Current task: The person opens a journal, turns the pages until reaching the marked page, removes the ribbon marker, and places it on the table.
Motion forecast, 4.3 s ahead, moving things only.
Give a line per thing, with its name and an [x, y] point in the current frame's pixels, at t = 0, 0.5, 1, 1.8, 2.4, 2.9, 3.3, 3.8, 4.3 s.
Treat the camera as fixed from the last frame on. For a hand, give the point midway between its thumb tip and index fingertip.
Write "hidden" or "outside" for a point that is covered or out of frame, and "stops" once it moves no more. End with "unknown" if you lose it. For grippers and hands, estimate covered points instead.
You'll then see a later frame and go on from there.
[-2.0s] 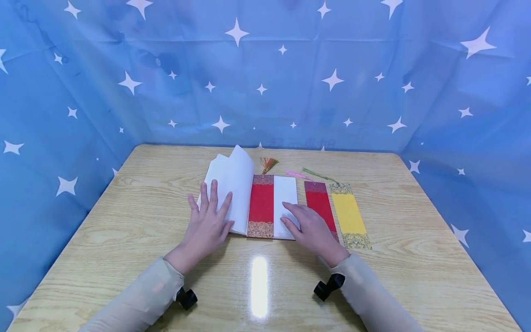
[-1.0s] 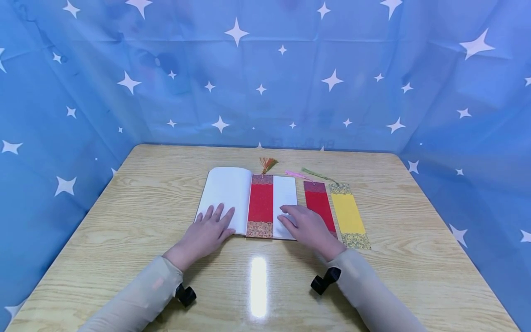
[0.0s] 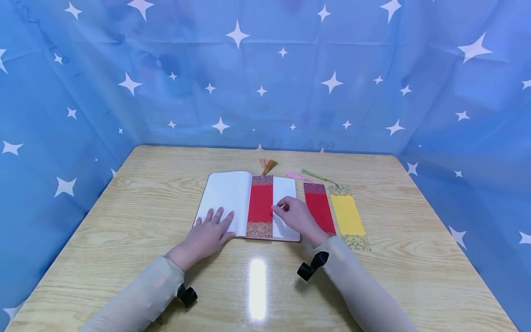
red bookmark with orange tassel: [261, 207] [261, 206] [262, 204] [270, 206] [278, 206] [291, 204] [303, 201] [318, 199] [334, 197]
right hand: [280, 209] [277, 211] [278, 209] [286, 206] [296, 206] [309, 204] [321, 202] [337, 200] [354, 198]

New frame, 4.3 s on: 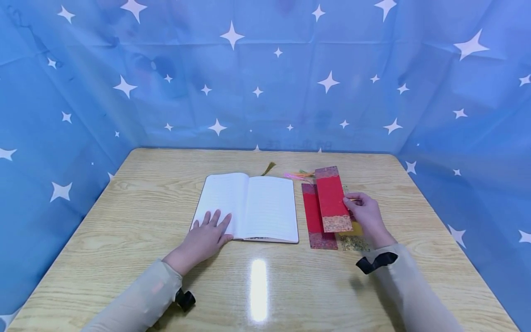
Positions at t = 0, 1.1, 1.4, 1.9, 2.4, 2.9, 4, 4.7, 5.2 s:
red bookmark with orange tassel: [332, 197] [360, 201] [366, 204] [370, 210] stops
right hand: [351, 198] [381, 201] [386, 203] [393, 209] [391, 215] [388, 217] [352, 210] [322, 213] [305, 220]

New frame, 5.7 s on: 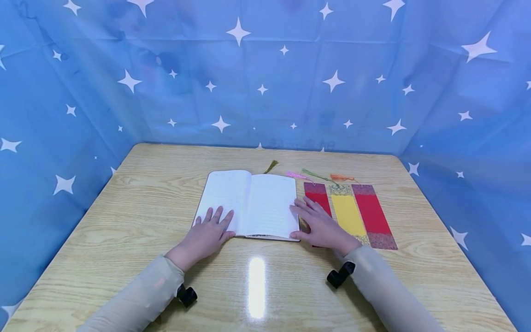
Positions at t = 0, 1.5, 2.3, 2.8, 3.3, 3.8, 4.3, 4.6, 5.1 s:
right hand: [297, 222] [290, 217] [292, 211] [295, 209] [294, 213] [295, 215] [295, 220] [294, 225] [294, 227]

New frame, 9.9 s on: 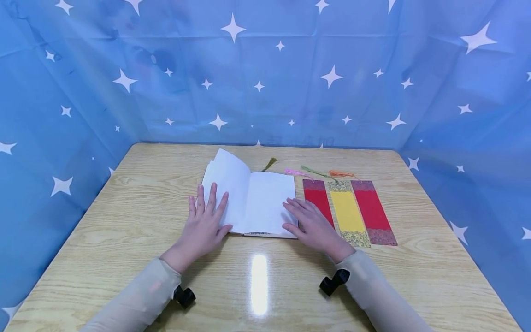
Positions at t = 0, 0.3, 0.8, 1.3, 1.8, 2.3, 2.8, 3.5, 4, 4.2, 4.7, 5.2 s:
right hand: [290, 216] [290, 219] [292, 223] [293, 223] [292, 224] [291, 225] [290, 223] [284, 218] [281, 214] [281, 211] [279, 209] [281, 204]

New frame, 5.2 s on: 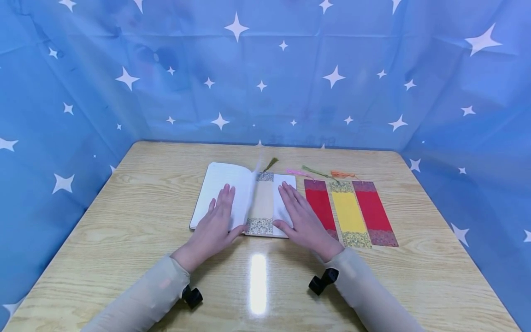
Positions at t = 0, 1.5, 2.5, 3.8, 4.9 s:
left hand: [245, 208] [235, 212] [234, 219] unknown
right hand: [283, 204] [289, 206] [285, 207] [278, 214] [279, 210]

